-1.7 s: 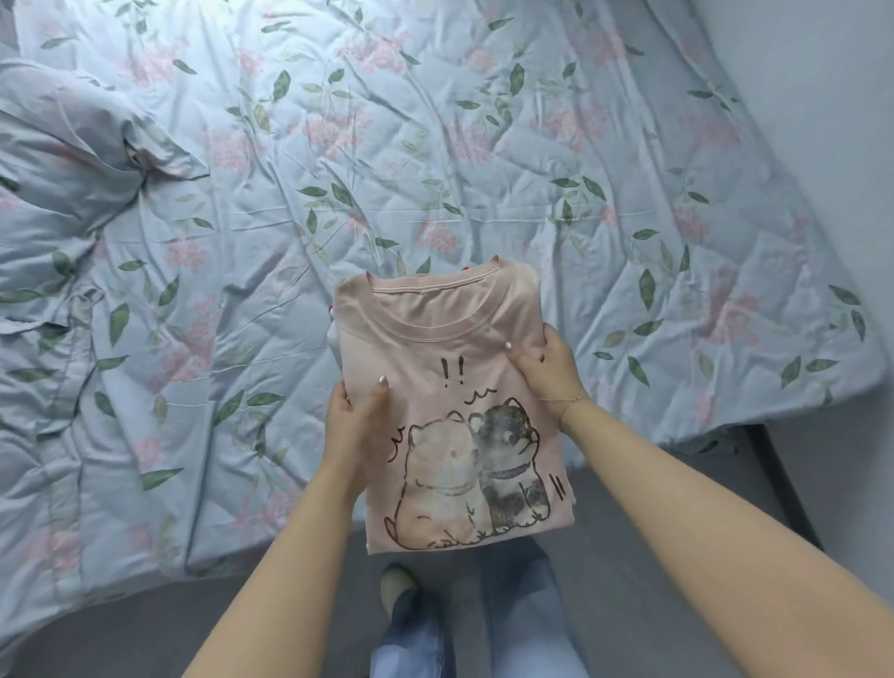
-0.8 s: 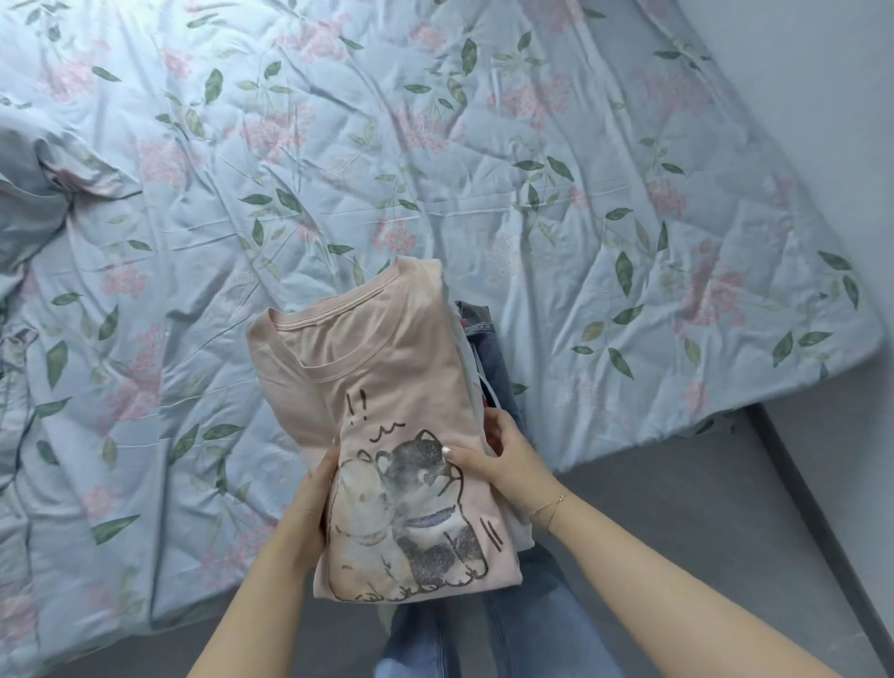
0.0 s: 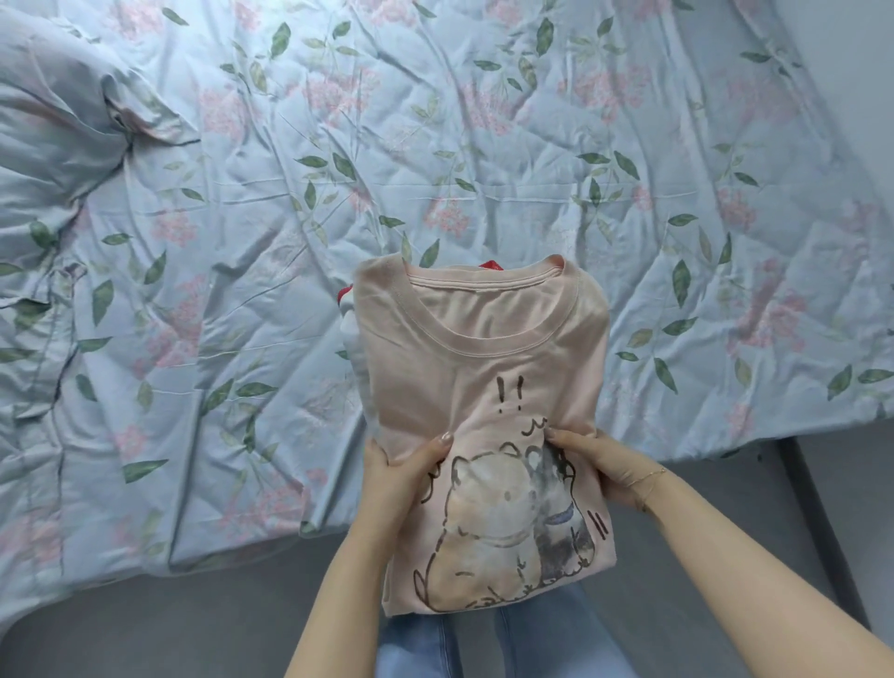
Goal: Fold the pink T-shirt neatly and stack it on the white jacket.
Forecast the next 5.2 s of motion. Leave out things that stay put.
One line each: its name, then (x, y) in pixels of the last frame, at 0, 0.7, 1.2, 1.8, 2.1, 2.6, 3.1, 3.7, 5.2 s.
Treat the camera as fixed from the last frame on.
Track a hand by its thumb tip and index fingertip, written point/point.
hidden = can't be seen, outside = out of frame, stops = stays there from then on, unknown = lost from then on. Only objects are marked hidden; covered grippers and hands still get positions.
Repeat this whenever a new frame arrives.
stack of folded clothes with pink cat T-shirt, white and red garments: (483, 431) (486, 430) (491, 428) (503, 410) (491, 414) (485, 430) (448, 437) (418, 459) (423, 419)
left hand: (452, 438)/(412, 423) (436, 450)/(441, 443) (474, 455)/(438, 407) (516, 433)/(488, 386) (466, 408)/(457, 400) (441, 431)/(459, 437) (389, 455)/(411, 447) (362, 480)/(389, 478) (391, 446)/(402, 439)
right hand: (542, 446)/(521, 445) (531, 428)/(523, 423) (525, 428)/(512, 431) (536, 425)/(513, 430) (527, 417)/(532, 412) (516, 425)/(519, 402) (486, 431)/(512, 368) (416, 446)/(453, 374) (430, 418)/(469, 380)

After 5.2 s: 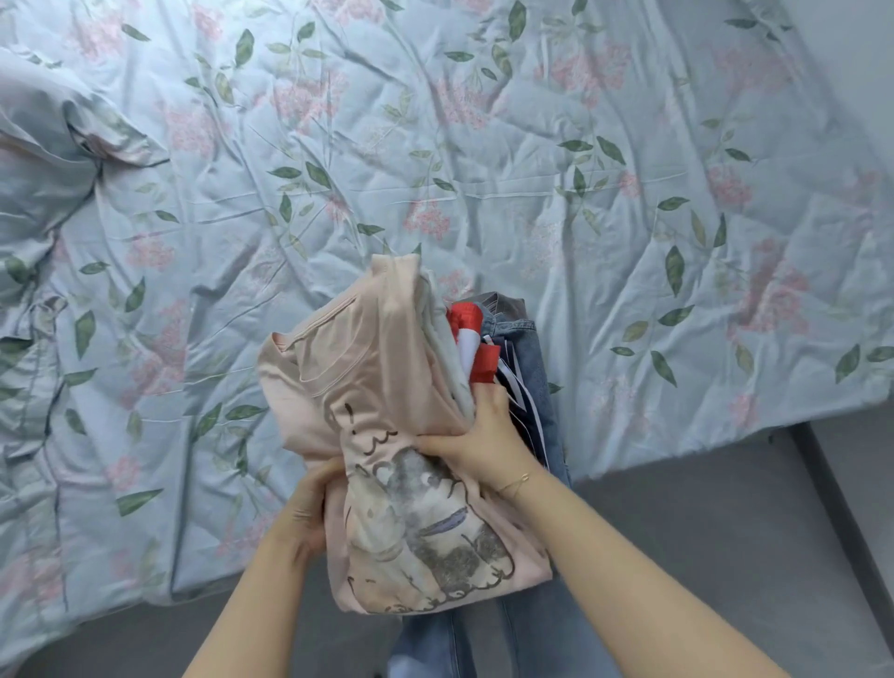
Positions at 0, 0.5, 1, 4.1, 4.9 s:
stack of folded clothes with pink cat T-shirt, white and red garments: (405, 442) (487, 414) (504, 385) (869, 288) (856, 271)
left hand: (370, 475)/(387, 462) (463, 410)/(401, 405) (501, 398)/(451, 393) outside outside
right hand: (411, 441)/(453, 395) (501, 383)/(496, 396) (517, 397)/(527, 412) outside outside

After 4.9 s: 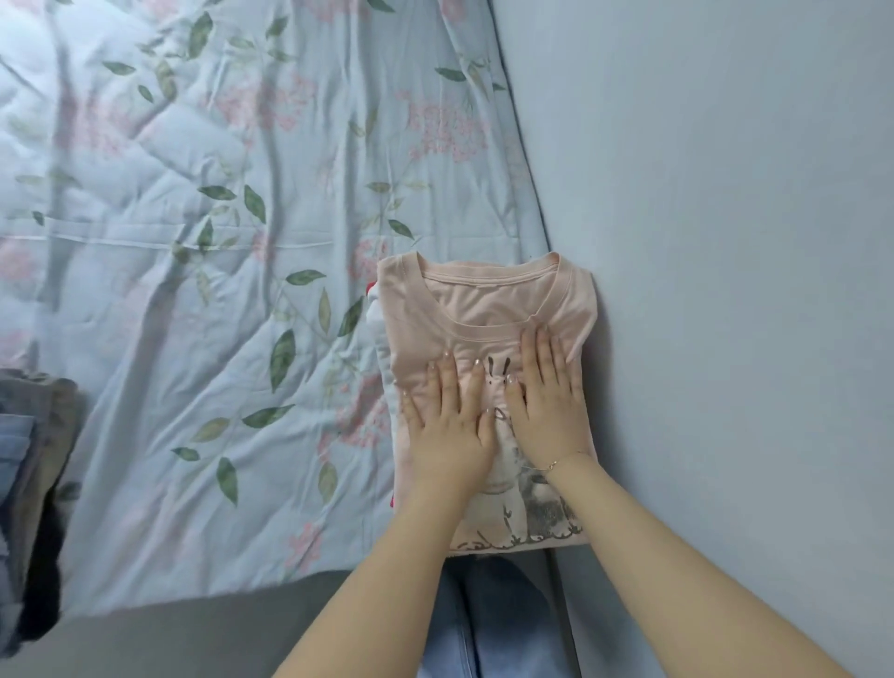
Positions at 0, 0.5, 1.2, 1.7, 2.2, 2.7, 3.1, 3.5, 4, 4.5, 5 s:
stack of folded clothes with navy pants and denim jacket: (28, 503) (28, 503) (28, 503) (29, 507) (84, 521) (59, 529) (34, 531) outside outside hidden hidden
left hand: (480, 410)/(471, 359) (159, 655)/(78, 523) outside outside outside outside outside outside unknown
right hand: (514, 379)/(530, 334) (282, 663)/(324, 517) outside outside outside outside outside outside unknown

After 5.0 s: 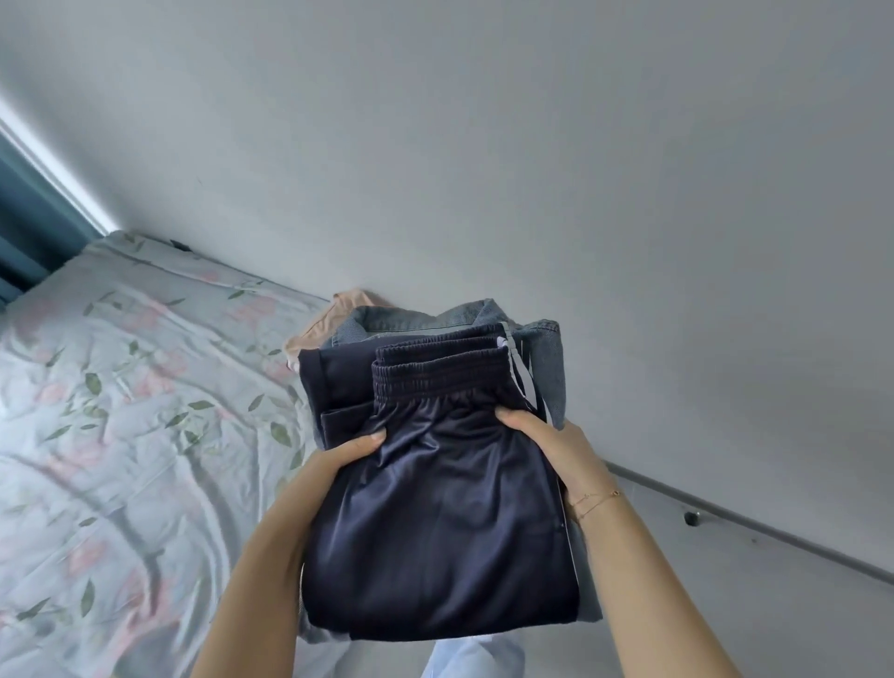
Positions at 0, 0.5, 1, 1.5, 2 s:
stack of folded clothes with navy pants and denim jacket: (444, 472) (436, 281) (367, 268) (372, 331) (365, 329)
left hand: (394, 439)/(391, 420) (397, 258)/(393, 276) (332, 276)/(331, 277) (342, 328)/(339, 355) (334, 324)/(312, 321)
right hand: (494, 414)/(497, 407) (459, 234)/(461, 246) (367, 233)/(366, 243) (371, 311)/(378, 304) (352, 308)/(343, 295)

